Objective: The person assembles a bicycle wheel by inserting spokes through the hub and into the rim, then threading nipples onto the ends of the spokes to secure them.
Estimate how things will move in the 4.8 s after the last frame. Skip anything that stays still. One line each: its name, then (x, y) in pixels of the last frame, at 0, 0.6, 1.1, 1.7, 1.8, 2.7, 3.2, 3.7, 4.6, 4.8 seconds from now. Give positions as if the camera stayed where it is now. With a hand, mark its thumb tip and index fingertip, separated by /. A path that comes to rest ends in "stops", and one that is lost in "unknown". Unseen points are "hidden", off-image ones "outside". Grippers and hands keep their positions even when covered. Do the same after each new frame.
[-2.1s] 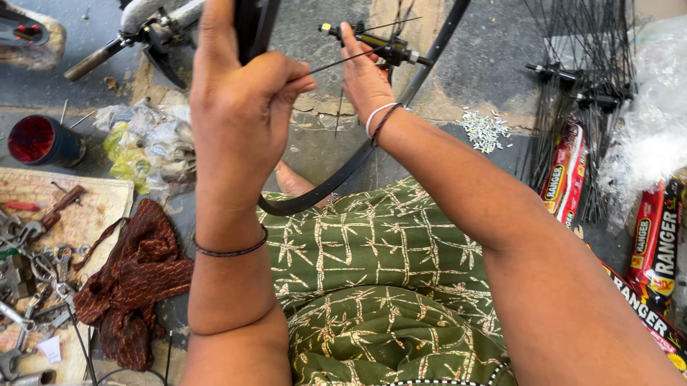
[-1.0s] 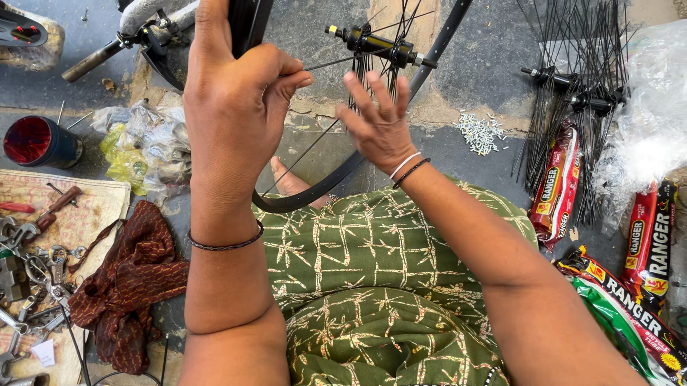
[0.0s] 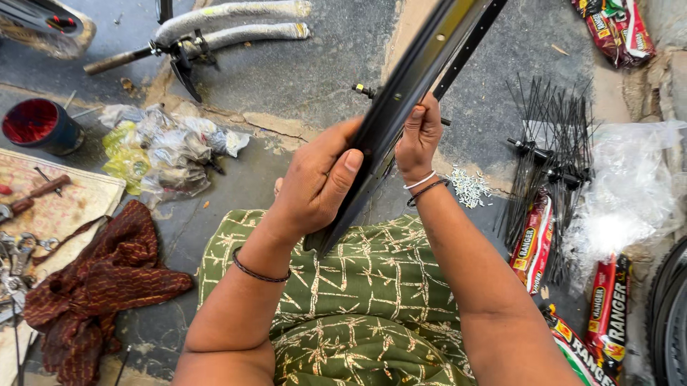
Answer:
black bicycle rim: (406, 91) (396, 117) (412, 120) (410, 120) (416, 120) (416, 113) (414, 113) (409, 117) (239, 131) (262, 116)
black wheel hub with spokes: (399, 104) (379, 107) (388, 105) (390, 105) (389, 106) (391, 111) (388, 111) (383, 112) (396, 109) (399, 109)
thin black spoke: hidden hidden hidden hidden hidden hidden hidden hidden (303, 152) (316, 163)
thin black spoke: hidden hidden hidden hidden hidden hidden hidden hidden (339, 60) (346, 81)
left hand: (358, 153)/(365, 114) (352, 181)/(362, 146) (364, 185)/(374, 141) (364, 188)/(378, 149) (367, 189)/(381, 149) (366, 190)/(379, 153) (364, 189)/(377, 149) (358, 185)/(371, 149) (378, 112)/(384, 112) (400, 120)/(400, 124)
right hand: (417, 106)/(406, 108) (414, 103)/(413, 100) (425, 94)/(420, 95) (437, 92)/(432, 89) (430, 92)/(426, 93) (433, 104)/(433, 100) (431, 104)/(428, 103) (424, 98)/(423, 95) (411, 102)/(408, 89) (523, 123)/(520, 123)

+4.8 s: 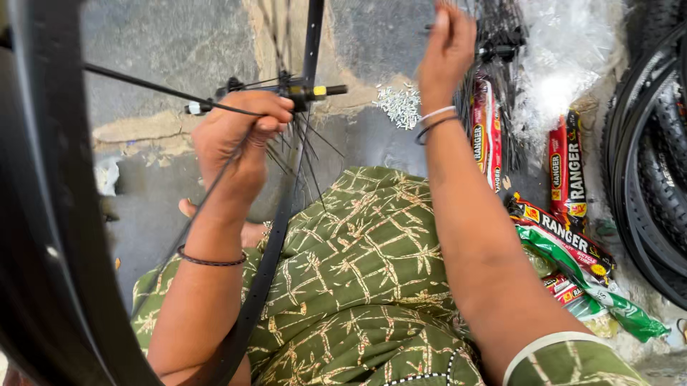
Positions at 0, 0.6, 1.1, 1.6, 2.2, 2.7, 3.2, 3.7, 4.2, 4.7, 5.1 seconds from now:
black bicycle rim: (54, 214) (93, 131) (173, 152) (280, 157) (313, 123) (311, 116) (325, 114) (318, 121) (326, 118) (335, 119) (315, 123)
black wheel hub with spokes: (268, 96) (267, 85) (302, 92) (272, 99) (237, 107) (234, 110) (235, 112) (232, 111) (234, 111) (231, 110) (225, 111)
thin black spoke: (188, 225) (230, 224) (118, 194) (208, 219) (291, 243) (299, 216) (309, 217) (303, 220) (312, 219) (304, 154) (304, 218)
thin black spoke: (166, 90) (226, 151) hidden hidden outside outside (291, 38) (285, 62) (292, 63) (306, 91) outside
small silver spoke nipple: hidden hidden hidden hidden (449, 83) outside outside outside outside outside outside
left hand: (276, 114)/(280, 115) (298, 117)/(295, 115) (296, 137)/(293, 125) (290, 146)/(287, 127) (298, 119)/(302, 106) (302, 118)/(302, 106) (300, 116)/(300, 105) (299, 114)/(301, 103) (299, 115)/(300, 103) (301, 113)/(299, 102) (295, 109)/(296, 102)
right hand: (435, 31)/(431, 30) (401, 116)/(406, 111) (412, 94)/(415, 91) (447, 63)/(447, 63) (455, 78)/(453, 66) unknown

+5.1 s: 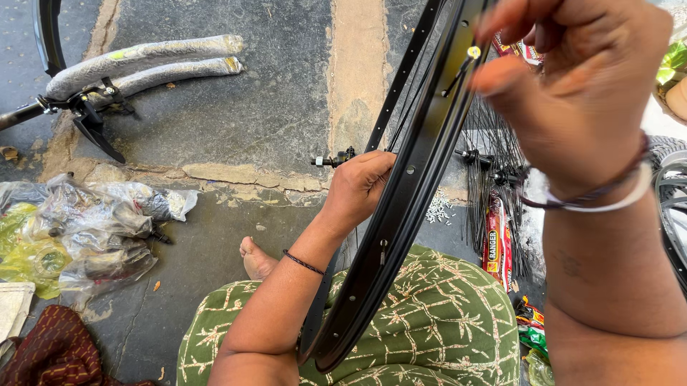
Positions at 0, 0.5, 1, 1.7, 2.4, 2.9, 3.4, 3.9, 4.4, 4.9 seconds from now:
black bicycle rim: (411, 180) (429, 180) (425, 179) (427, 180) (430, 181) (449, 174) (453, 171) (448, 172) (453, 171) (459, 171)
thin black spoke: (383, 253) (393, 198) (391, 197) (393, 195) (393, 197) (403, 191) (409, 191) (406, 185) (408, 190) (410, 190)
thin black spoke: (454, 80) (411, 153) (407, 156) (409, 157) (413, 154) (425, 143) (429, 143) (427, 142) (429, 142) (433, 141)
small silver spoke nipple: (473, 53) (498, 60) (489, 61) (490, 65) (497, 68) (530, 42) (530, 42) (523, 42) (535, 37) (543, 39)
left hand: (397, 168)/(402, 163) (401, 170)/(400, 164) (401, 170)/(399, 163) (400, 172)/(401, 165) (400, 171)/(401, 165) (405, 164)/(405, 160) (408, 164)/(409, 161) stops
right hand: (462, 77)/(489, 69) (450, 82)/(481, 66) (452, 78)/(487, 71) (478, 79)/(480, 66) (583, 71)/(570, 76) (435, 224)/(433, 218) (513, 236)/(491, 211) (405, 260)/(402, 267) (403, 255)/(403, 265) (414, 255)/(413, 263)

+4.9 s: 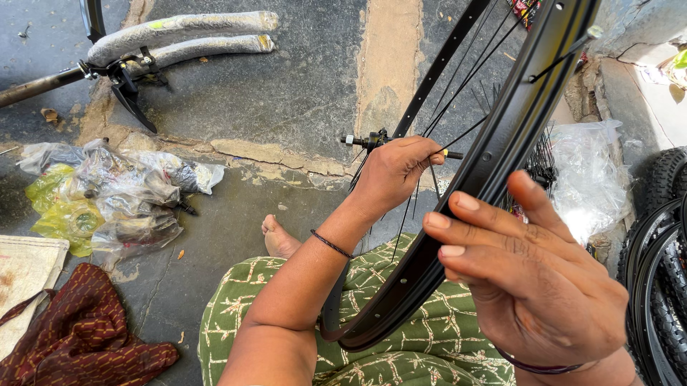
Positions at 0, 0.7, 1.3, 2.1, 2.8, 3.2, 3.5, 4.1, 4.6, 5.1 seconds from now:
black bicycle rim: (488, 166) (483, 166) (469, 170) (470, 174) (457, 182) (460, 183) (466, 182) (471, 180) (468, 184) (462, 186)
thin black spoke: (436, 182) (432, 184) (427, 184) (427, 189) (422, 188) (422, 190) (424, 182) (426, 191) stops
thin black spoke: (464, 134) (460, 136) (450, 143) (453, 145) (439, 156) (444, 151) (450, 150) (451, 150) (452, 152) (444, 155)
small silver spoke nipple: (591, 34) (582, 36) (557, 44) (562, 51) (540, 62) (549, 62) (561, 64) (565, 62) (562, 66) (553, 65)
small silver spoke nipple: hidden (451, 265) (444, 261) (440, 267) (437, 272) (441, 275) hidden hidden hidden hidden
right hand: (449, 241)/(447, 249) (426, 258)/(450, 252) (403, 281)/(437, 243) (403, 283)/(424, 252) (408, 271)/(434, 253) (404, 284)/(436, 260) (413, 299)/(418, 252) (423, 287)/(431, 262) (427, 288)/(434, 257) (423, 285)/(431, 255)

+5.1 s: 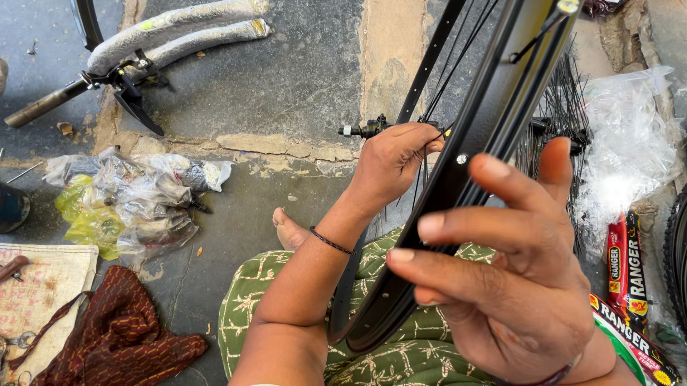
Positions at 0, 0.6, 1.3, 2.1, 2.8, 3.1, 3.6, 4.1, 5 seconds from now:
black bicycle rim: (468, 163) (470, 163) (461, 119) (366, 156) (403, 129) (386, 111) (361, 115) (345, 117) (336, 97)
black wheel hub with spokes: (377, 129) (376, 128) (374, 125) (435, 124) (475, 107) (480, 93) (458, 91) (460, 94) (444, 98)
small silver spoke nipple: (567, 7) (570, 15) (528, 13) hidden hidden hidden hidden hidden hidden
left hand: (435, 145)/(437, 136) (436, 146)/(435, 138) (423, 139)/(430, 126) (366, 214)/(331, 177) (412, 143)/(383, 86) (399, 138)/(369, 80) (378, 129)/(350, 70) (369, 120)/(340, 62) (348, 137)/(379, 117)
right hand: (400, 287)/(402, 257) (387, 281)/(412, 270) (396, 231)/(418, 225) (396, 263)/(396, 237) (322, 147)/(311, 132) (327, 42)/(314, 42) (375, 163)/(417, 134) (372, 159)/(371, 150) (413, 170)/(395, 123)

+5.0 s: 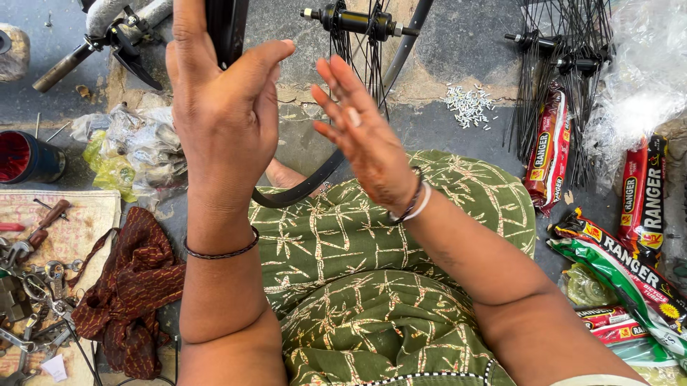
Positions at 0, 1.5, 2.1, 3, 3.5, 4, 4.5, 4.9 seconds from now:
black bicycle rim: (228, 38) (242, 42) (240, 41) (336, 31) (329, 48) (323, 73) stops
black wheel hub with spokes: (357, 21) (365, 22) (354, 27) (351, 40) (328, 40) (323, 45) (323, 43) (327, 40)
thin black spoke: hidden (336, 46) (315, 67) hidden hidden hidden hidden hidden
left hand: (260, 80)/(281, 54) (300, 94)/(287, 77) (300, 89)/(285, 82) (289, 143)/(296, 128) (289, 152)/(303, 153) (291, 148)/(310, 146) (292, 143)/(311, 137) (297, 143)/(313, 146)
right hand: (347, 110)/(338, 60) (373, 85)/(371, 70) (357, 95)/(354, 93) (385, 44)/(374, 43) (378, 45)/(375, 51) (382, 39)/(381, 37) (381, 39)/(382, 31) (387, 27)/(387, 27)

